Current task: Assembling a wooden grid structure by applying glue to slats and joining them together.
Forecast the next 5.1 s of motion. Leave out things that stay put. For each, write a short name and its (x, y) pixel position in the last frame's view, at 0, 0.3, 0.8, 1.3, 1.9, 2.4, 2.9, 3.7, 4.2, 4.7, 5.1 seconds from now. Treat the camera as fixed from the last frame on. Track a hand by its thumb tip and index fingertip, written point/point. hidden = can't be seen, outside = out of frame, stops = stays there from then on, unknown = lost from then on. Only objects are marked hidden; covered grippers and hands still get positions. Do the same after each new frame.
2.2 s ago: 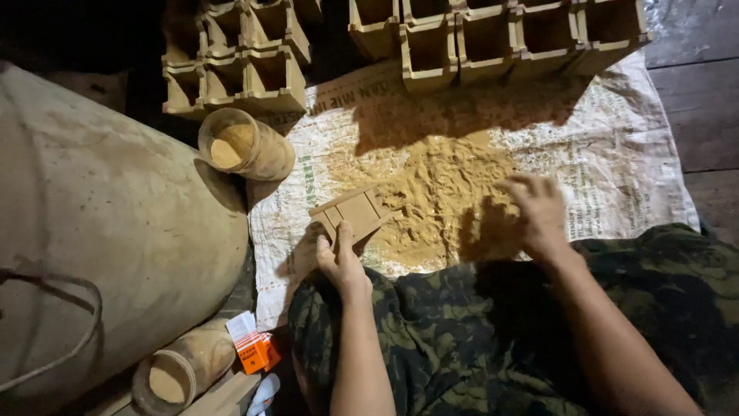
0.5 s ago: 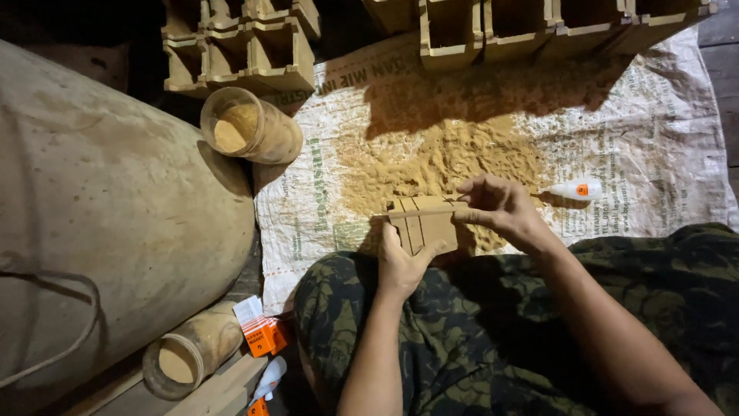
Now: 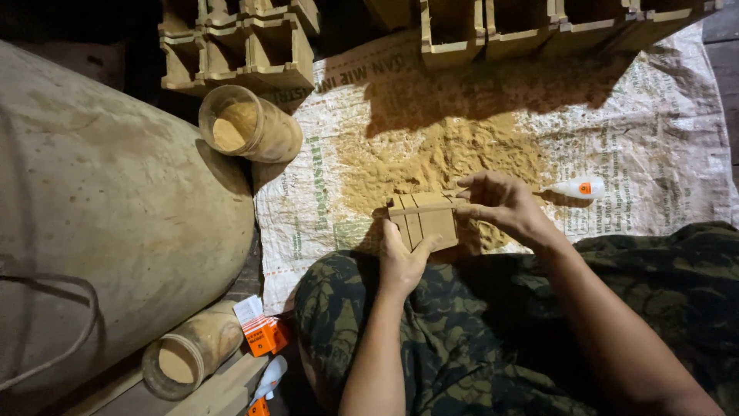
small grooved wooden box: (424, 222) (425, 221) (392, 211) (405, 214) (423, 219) (423, 220) (377, 209) (431, 218) (432, 217) (426, 216) (433, 217)
left hand: (437, 238)/(406, 217) (437, 237)/(405, 216) (403, 221)/(373, 211) (422, 229)/(388, 209) (447, 235)/(398, 208) (445, 240)/(402, 212) (389, 217)/(354, 208) (450, 238)/(421, 217) (452, 237)/(419, 214) (443, 237)/(415, 212) (451, 237)/(419, 214)
right hand: (461, 214)/(461, 184) (458, 195)/(460, 181) (485, 186)/(485, 170) (449, 204)/(455, 203) (455, 198)/(454, 191) (446, 202)/(449, 179) (446, 203)/(445, 182) (446, 214)/(451, 205) (457, 196)/(457, 186) (436, 212)/(444, 195) (450, 198)/(453, 184)

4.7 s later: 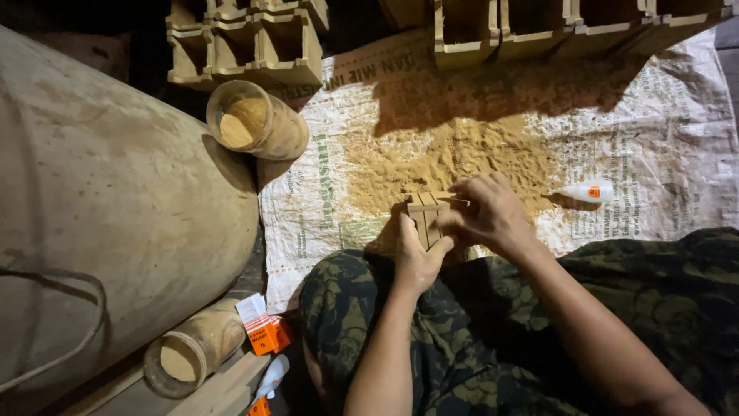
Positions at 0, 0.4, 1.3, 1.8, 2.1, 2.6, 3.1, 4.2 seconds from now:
small grooved wooden box: (434, 218) (442, 220) (417, 211) (398, 208) (409, 209) (433, 220) (434, 220) (422, 205)
left hand: (451, 239)/(423, 214) (460, 240)/(427, 216) (433, 228)/(397, 205) (401, 238)/(372, 215) (410, 237)/(385, 213) (446, 241)/(417, 202) (441, 249)/(412, 215) (373, 204)/(376, 194)
right hand: (445, 214)/(454, 198) (460, 201)/(464, 186) (495, 180)/(491, 176) (474, 236)/(469, 201) (454, 231)/(456, 221) (449, 215)/(448, 209) (447, 197)/(448, 189) (459, 223)/(462, 223)

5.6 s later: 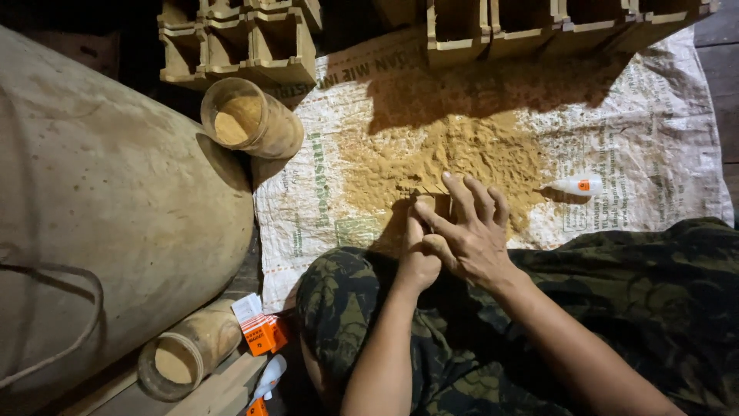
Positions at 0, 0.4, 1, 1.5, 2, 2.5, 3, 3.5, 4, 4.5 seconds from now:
small grooved wooden box: (436, 208) (438, 206) (442, 211) (445, 210) (448, 209) (448, 210) (438, 211) (438, 210) (414, 198) (447, 211)
left hand: (446, 227)/(428, 198) (448, 234)/(438, 203) (451, 234)/(431, 199) (461, 232)/(420, 194) (456, 236)/(411, 204) (460, 229)/(420, 195) (449, 238)/(439, 211) (451, 233)/(444, 213) (410, 229)/(381, 199) (462, 229)/(428, 200)
right hand: (422, 239)/(418, 206) (429, 239)/(420, 204) (440, 233)/(436, 201) (449, 216)/(460, 181) (481, 177)/(474, 166) (482, 184)/(485, 171) (437, 220)/(433, 190) (440, 224)/(434, 212) (469, 232)/(475, 218) (484, 199)/(489, 197)

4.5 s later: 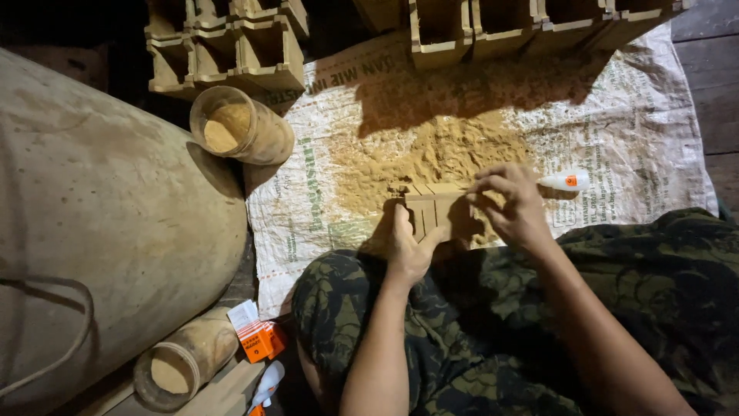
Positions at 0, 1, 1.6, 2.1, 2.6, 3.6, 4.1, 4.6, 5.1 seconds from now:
small grooved wooden box: (438, 211) (440, 211) (439, 211) (434, 212) (400, 200) (430, 209) stops
left hand: (452, 228)/(418, 201) (448, 227)/(403, 204) (453, 220)/(401, 197) (455, 225)/(408, 197) (409, 209)/(370, 188) (435, 223)/(390, 204) (436, 219)/(387, 201) (438, 226)/(402, 198) (437, 228)/(409, 198)
right hand: (473, 198)/(478, 196) (487, 178)/(483, 174) (490, 185)/(495, 184) (454, 205)/(461, 177) (485, 211)/(487, 204) (473, 185)/(477, 176) (469, 182)/(468, 169) (469, 222)/(473, 213) (440, 204)/(449, 199)

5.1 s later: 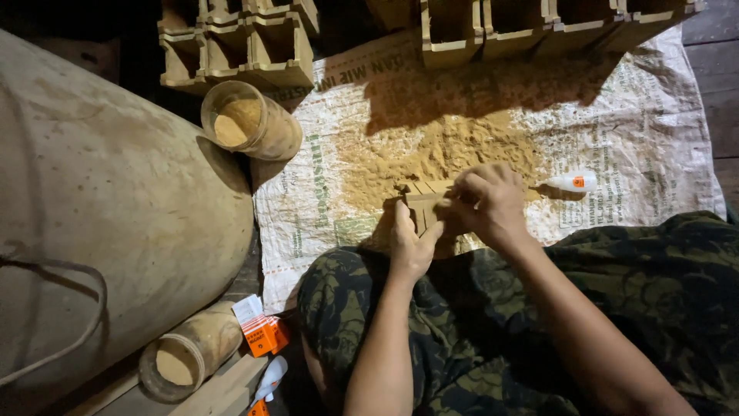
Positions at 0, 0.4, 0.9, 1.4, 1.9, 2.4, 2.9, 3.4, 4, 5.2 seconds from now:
left hand: (443, 225)/(416, 195) (443, 224)/(415, 194) (437, 224)/(413, 203) (403, 198)/(396, 193) (441, 229)/(405, 195) (436, 233)/(423, 209) (438, 235)/(426, 199) (433, 237)/(418, 192) (437, 234)/(420, 200) (443, 225)/(429, 202)
right hand: (448, 202)/(457, 196) (451, 182)/(457, 180) (491, 176)/(492, 177) (480, 234)/(485, 235) (451, 198)/(455, 201) (433, 224)/(433, 192) (435, 227)/(435, 212) (434, 228)/(431, 202) (435, 230)/(432, 198) (435, 228)/(424, 199)

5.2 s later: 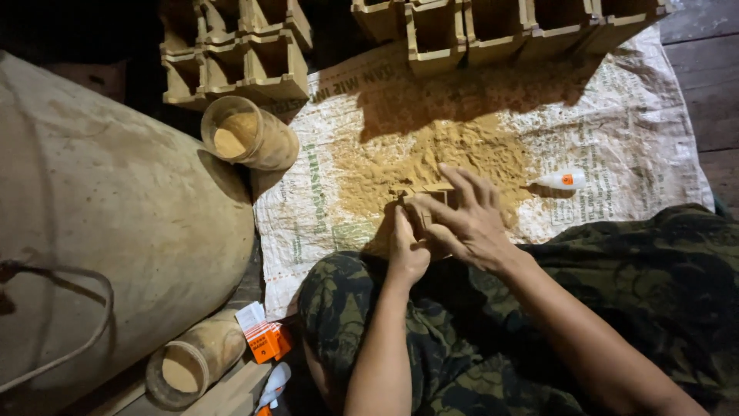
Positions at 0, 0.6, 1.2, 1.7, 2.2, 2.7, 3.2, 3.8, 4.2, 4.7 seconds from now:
white glue bottle with orange label: (561, 179) (552, 180) (482, 243) (475, 242) (466, 242) (467, 241) (472, 247) (466, 243) stops
left hand: (435, 226)/(421, 203) (443, 226)/(411, 198) (447, 211)/(399, 200) (433, 220)/(397, 212) (457, 228)/(415, 203) (447, 220)/(400, 204) (452, 223)/(400, 203) (451, 230)/(413, 203) (456, 234)/(403, 204) (462, 233)/(409, 204)
right hand: (427, 229)/(415, 201) (546, 194)/(550, 173) (480, 251)/(483, 234) (482, 258)/(485, 244) (465, 251)/(470, 235) (467, 251)/(471, 236) (472, 257)/(476, 242) (466, 246)/(468, 230) stops

